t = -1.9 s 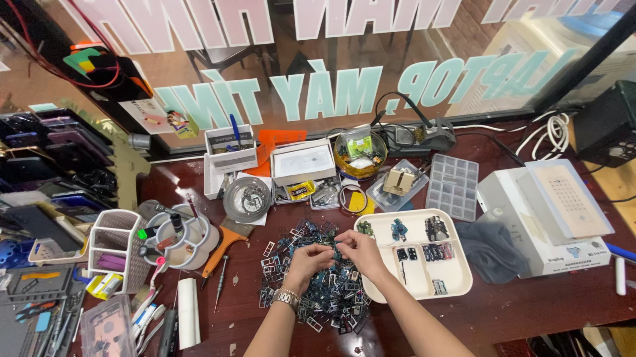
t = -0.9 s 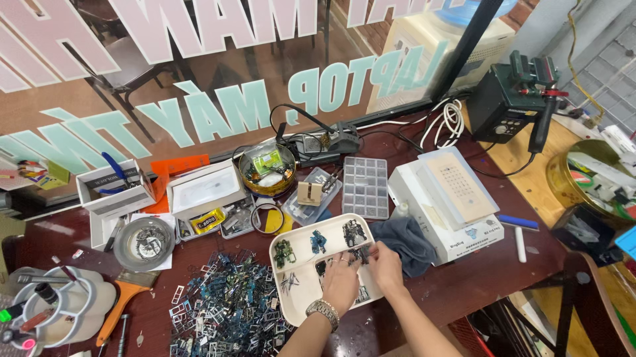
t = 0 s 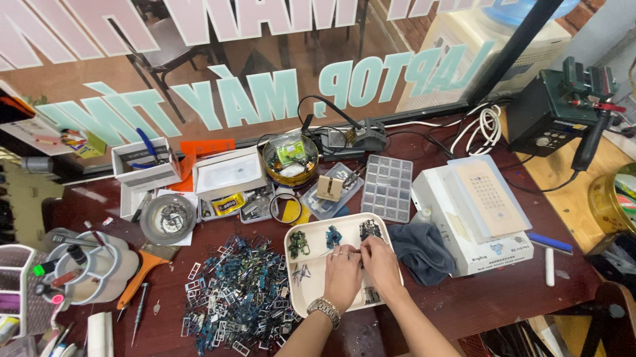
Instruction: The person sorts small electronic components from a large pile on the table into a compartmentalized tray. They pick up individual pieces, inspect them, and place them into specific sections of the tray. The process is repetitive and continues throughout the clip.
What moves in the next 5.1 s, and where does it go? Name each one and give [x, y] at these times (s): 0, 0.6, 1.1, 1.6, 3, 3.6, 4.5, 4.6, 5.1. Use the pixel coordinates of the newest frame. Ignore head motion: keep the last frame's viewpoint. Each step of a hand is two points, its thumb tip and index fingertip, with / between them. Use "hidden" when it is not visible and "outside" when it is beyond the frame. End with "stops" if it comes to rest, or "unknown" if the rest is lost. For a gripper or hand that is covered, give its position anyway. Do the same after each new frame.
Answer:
purple SIM card tray: hidden hidden hidden hidden [258, 271] [323, 265] [321, 270] [321, 272] [301, 280]
left hand: [358, 268]/[360, 259] [257, 277]/[259, 273] [231, 293]/[232, 289] [231, 301]/[234, 297] [249, 269]/[255, 267] [301, 274]/[305, 274] [287, 267]/[290, 264] [291, 277]/[295, 271] [290, 278]/[295, 276]
right hand: [363, 246]/[364, 245] [286, 274]/[282, 271] [265, 301]/[261, 297] [252, 310]/[248, 301] [266, 274]/[264, 272] [325, 272]/[327, 269] [322, 281]/[328, 270] [322, 279]/[329, 268] [304, 302]/[309, 291]

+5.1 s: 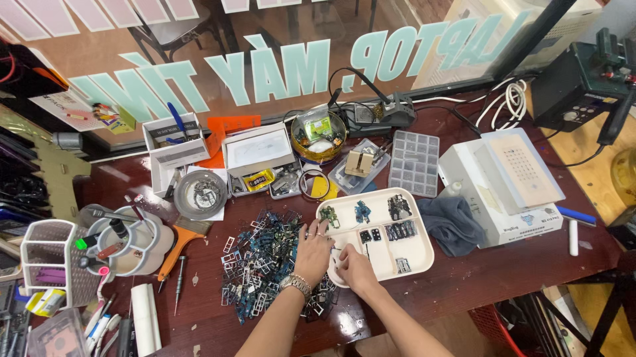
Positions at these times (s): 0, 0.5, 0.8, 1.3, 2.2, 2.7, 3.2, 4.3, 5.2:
left hand: [328, 247]/[332, 245] [296, 237]/[298, 233] [279, 244]/[278, 241] [280, 263]/[281, 258] [281, 276]/[288, 267] [286, 276]/[289, 267] [290, 268]/[293, 260] [285, 269]/[281, 268] [285, 263]/[284, 261]
right hand: [339, 270]/[344, 260] [331, 245]/[328, 242] [303, 266]/[297, 256] [298, 267]/[296, 261] [303, 272]/[300, 267] [307, 276]/[299, 266] [311, 260]/[305, 254] [302, 260]/[297, 253] [301, 251]/[304, 250]

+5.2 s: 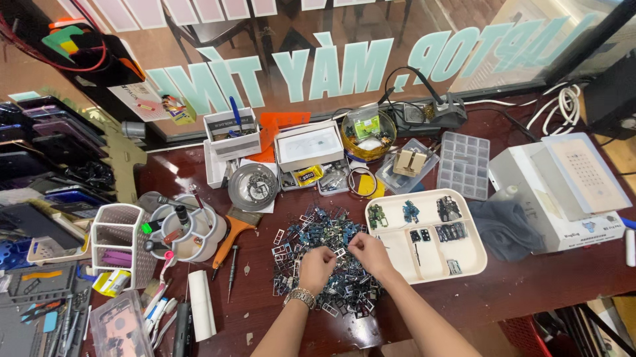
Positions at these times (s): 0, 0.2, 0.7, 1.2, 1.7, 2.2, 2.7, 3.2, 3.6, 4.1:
dark purple SIM card tray: hidden hidden hidden [346, 256] [351, 255] [378, 253] hidden hidden hidden hidden
left hand: [336, 258]/[334, 257] [352, 272]/[339, 266] [344, 259]/[342, 259] [342, 253]/[340, 253] [349, 251]/[348, 250] [375, 247]/[373, 248] [359, 246]/[357, 243] [323, 251]/[322, 249] [331, 254]/[328, 253] [347, 243]/[347, 241]
right hand: [350, 247]/[352, 247] [358, 252]/[360, 251] [359, 254]/[361, 254] [353, 254]/[354, 254] [353, 254]/[354, 250] [389, 264]/[391, 262] [363, 249]/[362, 248] [357, 247]/[356, 245] [358, 251]/[358, 250] [358, 237]/[354, 232]

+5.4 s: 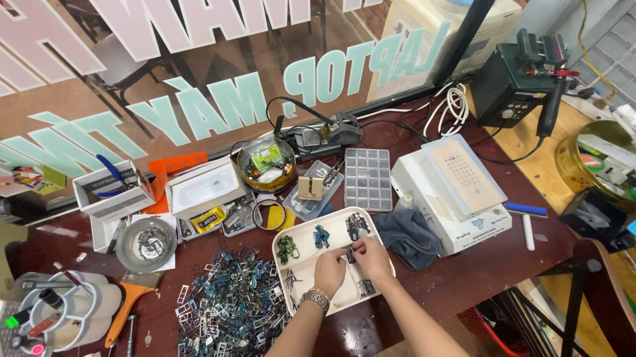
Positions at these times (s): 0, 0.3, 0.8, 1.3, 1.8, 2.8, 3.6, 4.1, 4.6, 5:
teal SIM card tray: hidden hidden hidden [254, 282] [254, 287] [290, 263] [317, 230] [320, 236] stops
left hand: [340, 260]/[346, 252] [342, 259]/[348, 254] [293, 268]/[297, 261] [245, 291]/[246, 286] [247, 296]/[246, 287] [282, 263]/[284, 257] [312, 237]/[310, 233] [275, 257]/[280, 253] [217, 298]/[221, 292] [222, 306]/[225, 302]
right hand: [355, 254]/[357, 248] [354, 253]/[357, 248] [301, 262]/[305, 259] [262, 289]/[253, 272] [253, 293]/[251, 285] [293, 265]/[293, 255] [321, 232]/[323, 224] [285, 259]/[285, 256] [255, 303]/[251, 296] [245, 315]/[241, 291]

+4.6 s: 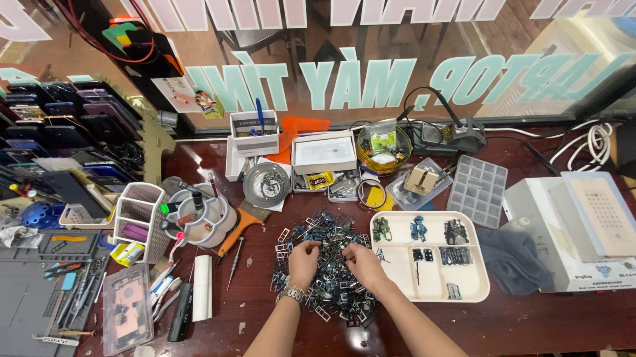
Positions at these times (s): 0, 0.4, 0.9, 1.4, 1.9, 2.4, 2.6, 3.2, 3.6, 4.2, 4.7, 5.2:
left hand: [316, 246]/[318, 243] [318, 254]/[320, 252] [321, 255]/[324, 253] [329, 257]/[330, 256] [329, 259]/[329, 256] [326, 270]/[322, 256] [327, 270]/[324, 262] [328, 265]/[328, 263] [331, 268]/[332, 263] [335, 265]/[333, 264] [346, 259]/[347, 261] [338, 262]/[338, 260]
right hand: [348, 263]/[346, 255] [339, 269]/[341, 247] [343, 260]/[346, 245] [343, 265]/[340, 253] [348, 260]/[351, 254] [338, 267]/[342, 258] [336, 269]/[343, 260] [340, 266]/[344, 261] [344, 258]/[348, 258] [353, 261]/[356, 256] [352, 256]/[353, 249] [361, 260]/[360, 253]

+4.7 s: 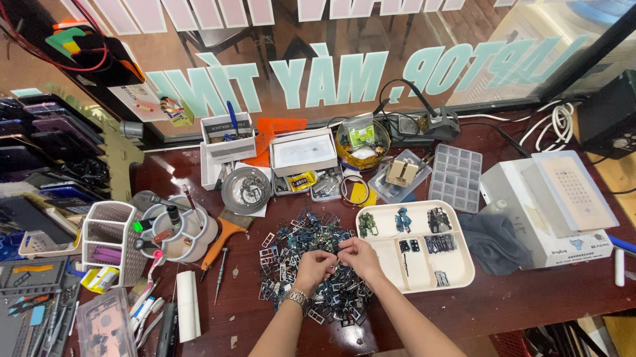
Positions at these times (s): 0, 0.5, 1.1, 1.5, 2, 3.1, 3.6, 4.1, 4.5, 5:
black SIM card tray: [337, 257] [339, 254] [341, 250] [375, 251] hidden hidden hidden hidden hidden hidden
dark violet SIM card tray: hidden hidden hidden hidden hidden hidden hidden [331, 256] [340, 240] [338, 238]
left hand: [334, 259]/[336, 261] [327, 263]/[326, 261] [341, 254]/[336, 250] [369, 246]/[369, 244] [348, 244]/[350, 244] [318, 274]/[318, 267] [321, 273]/[316, 270] [325, 255]/[327, 254] [327, 247]/[329, 248] [329, 244]/[334, 245]
right hand: [340, 255]/[340, 248] [349, 258]/[348, 251] [345, 258]/[345, 248] [380, 255]/[380, 245] [375, 237]/[373, 234] [339, 277]/[335, 266] [345, 275]/[342, 270] [334, 254]/[335, 253] [342, 245]/[339, 240] [342, 244]/[340, 239]

